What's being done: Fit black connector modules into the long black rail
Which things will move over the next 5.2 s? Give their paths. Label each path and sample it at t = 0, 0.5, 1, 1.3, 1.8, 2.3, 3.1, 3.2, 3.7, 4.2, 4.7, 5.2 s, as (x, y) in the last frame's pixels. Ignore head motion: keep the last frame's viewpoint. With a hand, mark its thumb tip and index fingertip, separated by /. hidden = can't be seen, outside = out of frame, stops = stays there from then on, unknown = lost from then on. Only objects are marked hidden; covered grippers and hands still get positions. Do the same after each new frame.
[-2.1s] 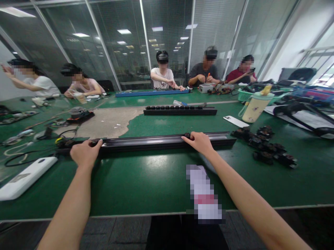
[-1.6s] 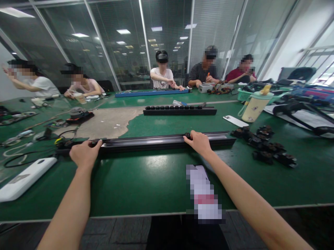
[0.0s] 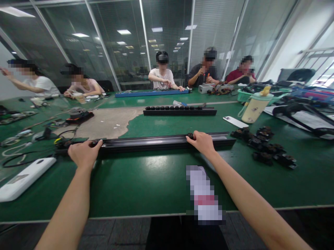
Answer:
black connector module: (191, 137) (192, 137) (193, 137) (193, 137) (194, 136) (195, 136) (197, 136) (197, 136) (198, 136) stops
right hand: (188, 137)/(195, 139) (187, 137)/(194, 139) (190, 136)/(196, 138) (190, 136)/(195, 139) (190, 136)/(196, 138) (191, 136)/(198, 139) (193, 136)/(199, 139) (193, 136)/(199, 138) (194, 135)/(200, 138) stops

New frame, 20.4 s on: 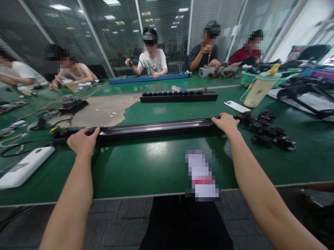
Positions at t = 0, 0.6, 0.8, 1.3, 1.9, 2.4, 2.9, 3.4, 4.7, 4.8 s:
right hand: (213, 119)/(217, 121) (213, 119)/(218, 120) (213, 119)/(218, 120) (213, 119)/(218, 120) (213, 119)/(218, 120) (214, 119)/(219, 120) (215, 119)/(220, 119) (215, 119)/(221, 119) (217, 119)/(225, 119) (218, 119)/(226, 120)

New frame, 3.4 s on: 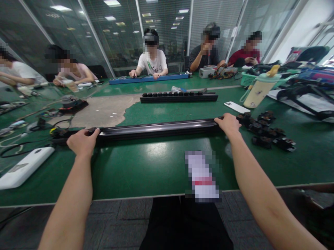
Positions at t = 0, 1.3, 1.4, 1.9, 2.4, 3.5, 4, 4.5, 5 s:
black connector module: (221, 118) (223, 118) (223, 118) (224, 118) (225, 118) (228, 118) (233, 118) (236, 118) (239, 118)
right hand: (215, 119)/(221, 120) (217, 119)/(225, 119) (218, 120)/(226, 120) (219, 119)/(224, 120) (220, 119)/(225, 120) (222, 119)/(231, 119) (227, 119)/(237, 118) (228, 117)/(237, 116) (235, 118)/(246, 118)

